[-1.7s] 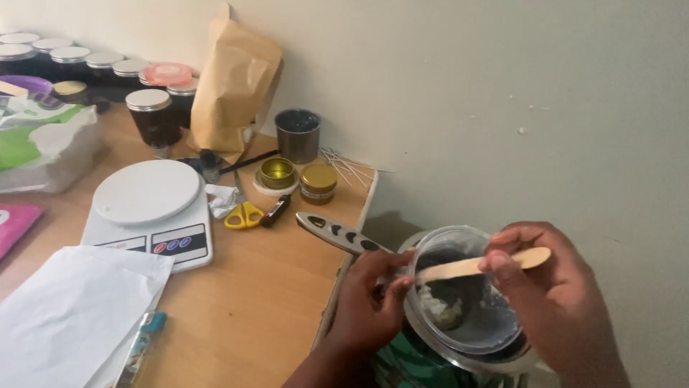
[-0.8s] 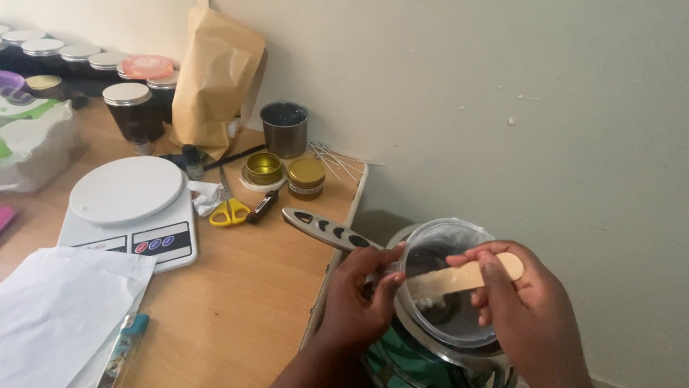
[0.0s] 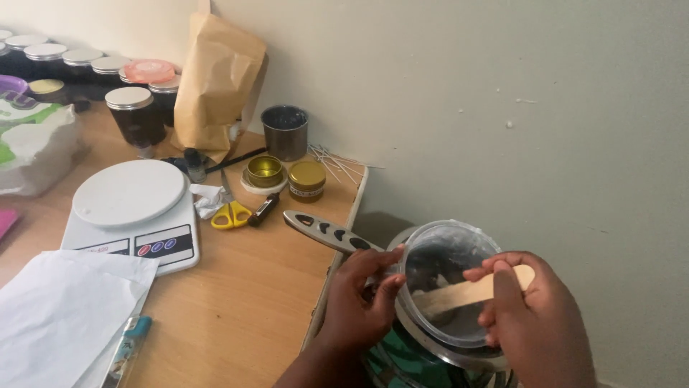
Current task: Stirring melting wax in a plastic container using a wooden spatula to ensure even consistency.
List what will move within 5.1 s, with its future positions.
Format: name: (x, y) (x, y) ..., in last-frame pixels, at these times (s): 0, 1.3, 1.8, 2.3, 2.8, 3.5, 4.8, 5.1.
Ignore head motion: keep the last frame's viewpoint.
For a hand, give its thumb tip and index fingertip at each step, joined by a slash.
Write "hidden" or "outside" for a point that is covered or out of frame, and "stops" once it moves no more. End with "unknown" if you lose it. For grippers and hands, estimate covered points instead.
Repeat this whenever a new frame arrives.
wooden spatula: (474, 291) (483, 278) (489, 292) (535, 270) (503, 282) (581, 199) (589, 210) (501, 239)
right hand: (508, 258)/(491, 266) (514, 268)/(491, 270) (508, 262)/(497, 276) (594, 249)/(582, 253) (536, 242)/(518, 258) (627, 152)/(597, 174) (680, 189)/(656, 191) (552, 206)/(537, 211)

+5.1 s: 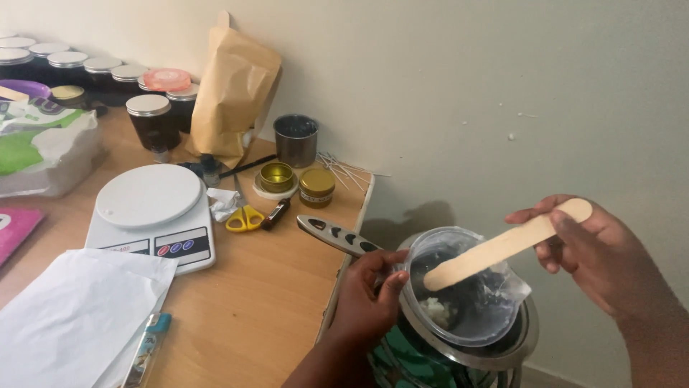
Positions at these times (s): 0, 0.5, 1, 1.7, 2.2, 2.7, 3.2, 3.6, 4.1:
wooden spatula: (506, 245) (578, 220) (587, 272) (530, 219) (529, 228) (467, 229) (471, 265) (482, 301) (458, 281)
right hand: (554, 213)/(540, 219) (660, 202)/(630, 186) (659, 244)/(613, 253) (577, 199)/(572, 196) (573, 198)/(562, 198) (488, 210)/(485, 211) (480, 254)/(484, 253) (488, 291)/(479, 280) (474, 272)/(459, 262)

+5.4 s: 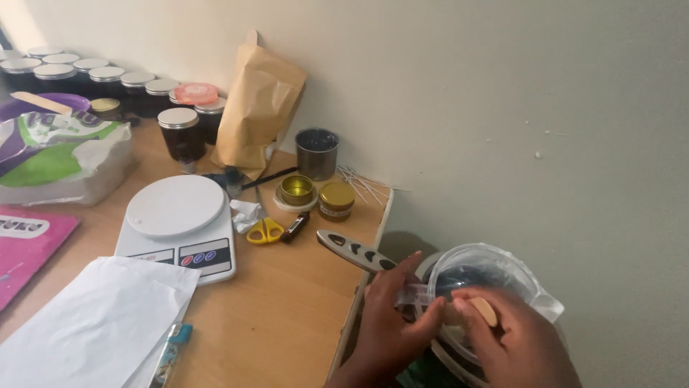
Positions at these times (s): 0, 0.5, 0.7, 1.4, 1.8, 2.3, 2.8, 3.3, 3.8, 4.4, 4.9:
wooden spatula: (474, 308) (488, 305) (496, 326) (494, 317) (495, 292) (503, 311) (486, 311) (506, 295) (517, 312) (527, 294) (508, 252)
left hand: (440, 306)/(421, 254) (438, 306)/(432, 273) (437, 304)/(432, 273) (435, 302)/(431, 272) (433, 301)/(430, 272) (434, 303)/(429, 270) (434, 301)/(427, 268) (435, 301)/(428, 270) (436, 298)/(430, 270) (421, 293)/(425, 270) (417, 292)/(425, 274)
right hand: (459, 302)/(454, 294) (522, 289)/(519, 286) (519, 305)/(510, 310) (509, 296)/(496, 307) (502, 297)/(492, 283) (512, 311)/(501, 308) (507, 291)/(492, 296) (524, 286)/(514, 284) (532, 296)/(522, 304) (555, 272)/(550, 276) (530, 217)/(522, 222)

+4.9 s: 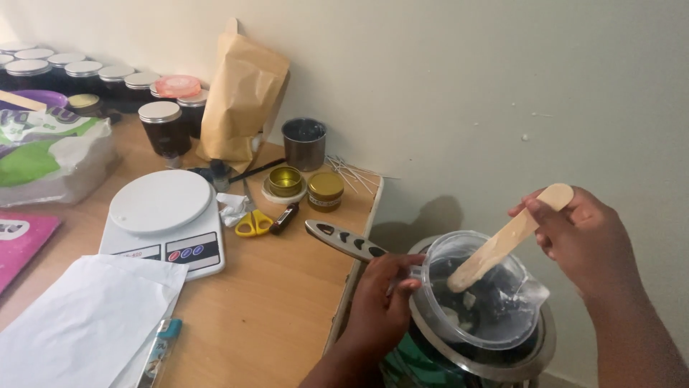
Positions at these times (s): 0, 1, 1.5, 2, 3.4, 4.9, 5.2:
wooden spatula: (508, 238) (548, 266) (584, 245) hidden (552, 261) (531, 268) (550, 271)
right hand: (532, 201)/(524, 207) (590, 226)/(583, 234) (627, 205)/(611, 216) unknown

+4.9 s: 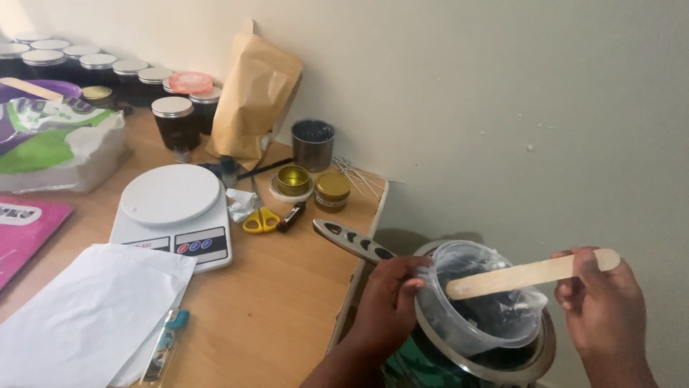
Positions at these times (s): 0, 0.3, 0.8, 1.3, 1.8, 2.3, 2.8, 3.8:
wooden spatula: (532, 274) (550, 277) (610, 279) (551, 285) (546, 278) (604, 280) (604, 283) (624, 277)
right hand: (584, 249)/(570, 259) (602, 256)/(581, 266) (665, 278)/(664, 277) (613, 271)/(603, 264) (593, 268)/(586, 266) (647, 282)/(644, 270) (662, 282)/(666, 271) (688, 279)/(686, 271)

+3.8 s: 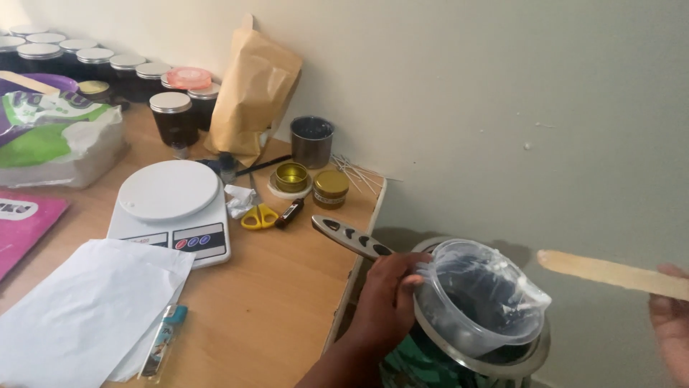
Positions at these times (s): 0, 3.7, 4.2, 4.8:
wooden spatula: (619, 275) (610, 313) (588, 314) (539, 307)
left hand: (419, 272)/(427, 261) (443, 291)/(431, 263) (436, 284)/(427, 258) (428, 279)/(425, 256)
right hand: (682, 277)/(681, 269) (658, 339)/(652, 315) (618, 312)/(661, 313) (551, 303)/(586, 299)

